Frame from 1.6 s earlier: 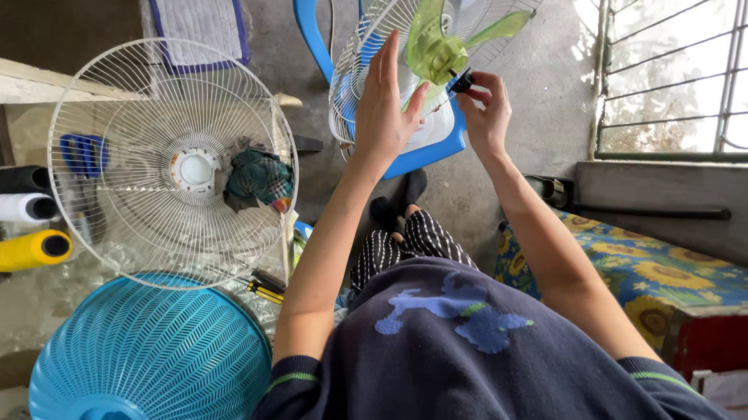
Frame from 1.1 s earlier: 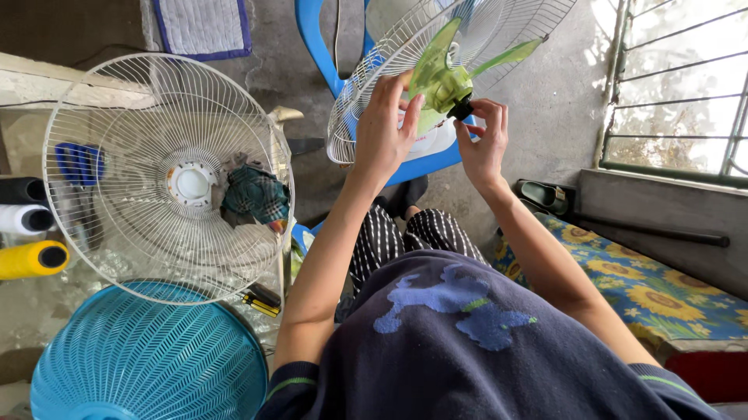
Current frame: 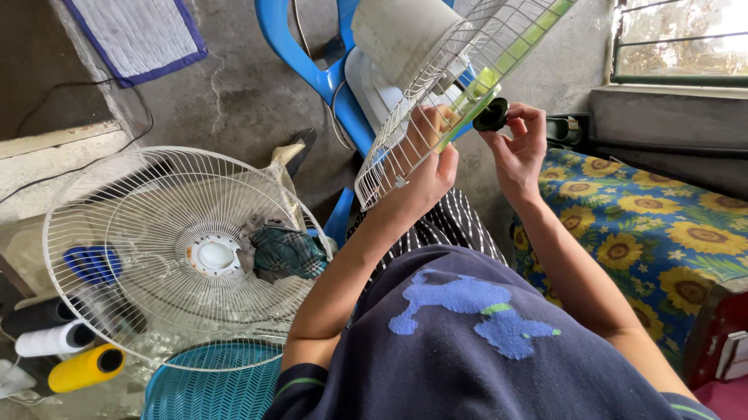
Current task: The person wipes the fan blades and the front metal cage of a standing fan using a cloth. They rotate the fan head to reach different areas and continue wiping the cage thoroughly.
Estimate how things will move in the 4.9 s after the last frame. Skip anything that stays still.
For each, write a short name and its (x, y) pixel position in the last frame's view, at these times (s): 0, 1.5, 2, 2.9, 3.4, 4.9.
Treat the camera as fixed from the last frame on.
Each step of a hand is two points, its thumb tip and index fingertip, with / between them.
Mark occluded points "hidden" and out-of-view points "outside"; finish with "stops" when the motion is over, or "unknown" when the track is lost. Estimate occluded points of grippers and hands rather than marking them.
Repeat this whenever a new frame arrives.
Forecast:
dark green plaid cloth: (284, 253) (284, 253) (284, 253) (284, 253) (284, 253) (223, 250)
black blade lock nut: (491, 114) (487, 119) (483, 125) (479, 126) (482, 125) (409, 206)
translucent green fan blade: (479, 93) (473, 113) (466, 113) (462, 113) (465, 114) (406, 103)
left hand: (450, 143)/(450, 117) (434, 144)/(421, 100) (429, 145)/(417, 108) (428, 144)/(418, 113) (431, 145)/(417, 111) (197, 331)/(166, 367)
right hand: (484, 133)/(509, 116) (497, 103)/(481, 119) (493, 111)/(485, 118) (489, 104)/(478, 117) (485, 106)/(471, 129) (253, 286)/(220, 262)

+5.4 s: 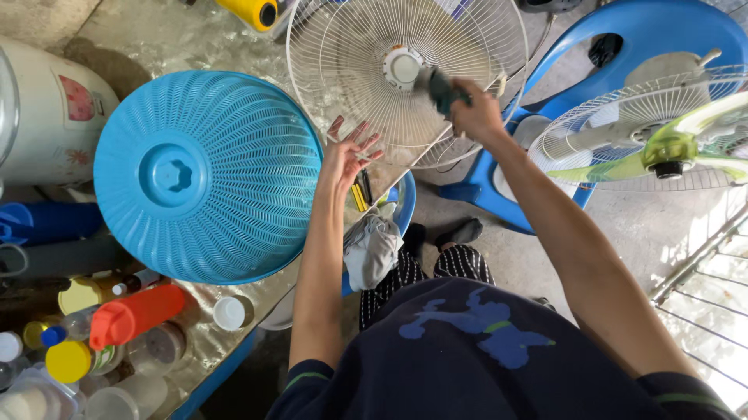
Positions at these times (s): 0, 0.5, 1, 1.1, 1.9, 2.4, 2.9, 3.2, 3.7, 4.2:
white wire front fan cage: (406, 68) (504, 48) (544, 60) (585, 84) outside outside outside outside outside outside
dark green plaid cloth: (443, 91) (461, 19) (476, 131) (600, 117) outside (727, 157) outside outside outside outside
left hand: (355, 152)/(338, 120) (411, 188)/(391, 114) (438, 204)/(419, 122) (470, 227)/(457, 142) (617, 293)/(643, 202) (641, 296)/(674, 211) (663, 319)/(715, 237) (637, 297)/(690, 218) (636, 269)/(666, 176) (623, 272)/(666, 176)
right hand: (457, 109)/(457, 83) (437, 70)/(444, 17) (495, 171)/(490, 137) (610, 162)/(621, 126) outside (726, 223)/(747, 197) outside outside outside outside

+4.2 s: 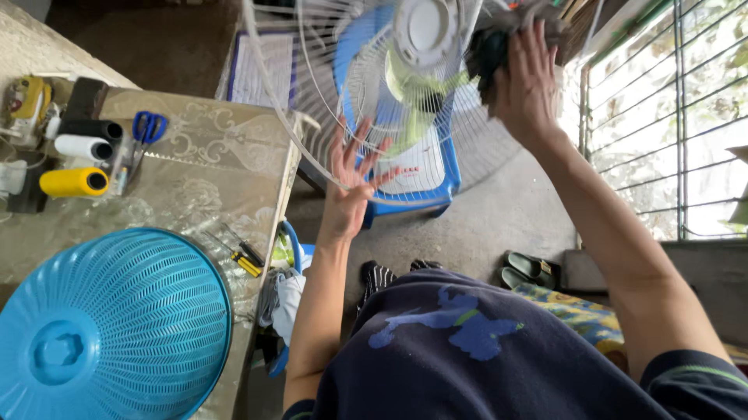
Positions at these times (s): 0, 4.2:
white wire front fan cage: (421, 49) (422, 30)

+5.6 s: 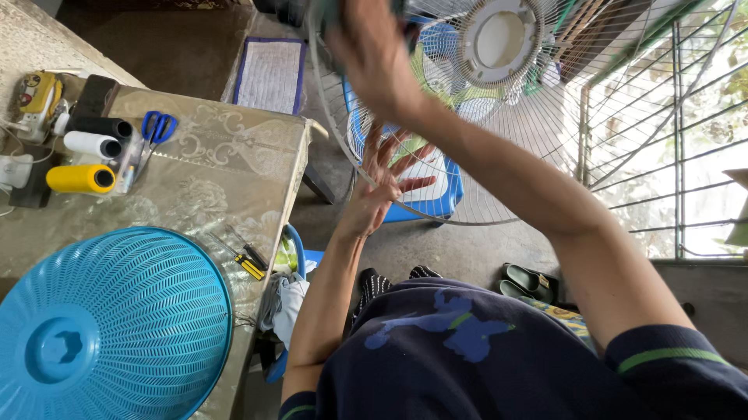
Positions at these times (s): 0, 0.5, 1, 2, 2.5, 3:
white wire front fan cage: (499, 61) (482, 66) (443, 46) (486, 56) (486, 59) (451, 65)
dark green plaid cloth: (351, 21) (455, 19) (555, 18) (396, 29) (444, 35) (487, 40)
left hand: (399, 194)/(377, 119) (388, 198)/(370, 122) (377, 181)/(346, 105) (410, 189)/(382, 110) (408, 186)/(378, 110) (400, 184)/(363, 110)

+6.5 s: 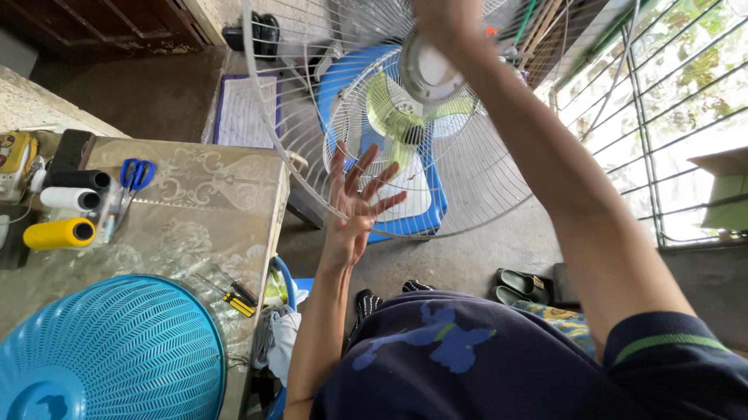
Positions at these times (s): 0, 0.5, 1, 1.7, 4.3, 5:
white wire front fan cage: (432, 76) (406, 69) (396, 80) (372, 87) (430, 70) (393, 71)
dark green plaid cloth: hidden (334, 120) (470, 57) (436, 144) (486, 19) (432, 103)
left hand: (369, 224)/(335, 144) (361, 204)/(321, 140) (359, 203)/(314, 128) (343, 194)/(295, 127) (375, 214)/(333, 127) (349, 208)/(300, 132)
right hand: (413, 5)/(415, 9) (355, 163)/(338, 118) (480, 75)/(467, 42) (448, 158)/(429, 147) outside/(505, 18) (464, 118)/(435, 95)

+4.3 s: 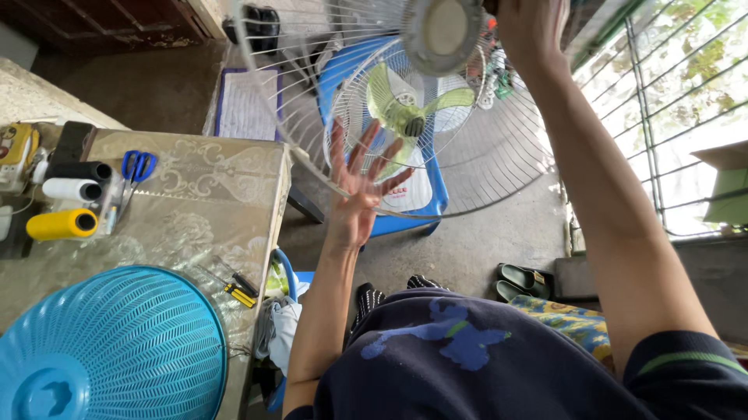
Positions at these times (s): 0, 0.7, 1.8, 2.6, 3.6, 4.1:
white wire front fan cage: (435, 56) (398, 57) (472, 57) (387, 113) (386, 114) (399, 112)
dark green plaid cloth: (491, 7) (437, 91) (623, 60) (409, 123) (348, 92) (369, 117)
left hand: (379, 200)/(338, 114) (354, 195)/(306, 120) (315, 119)/(342, 111) (273, 166)/(295, 140) (280, 167)/(305, 144) (288, 162)/(316, 136)
right hand: outside/(511, 5) (469, 106)/(439, 83) (668, 28)/(637, 25) (410, 169)/(400, 136) (332, 127)/(332, 86) (355, 156)/(356, 112)

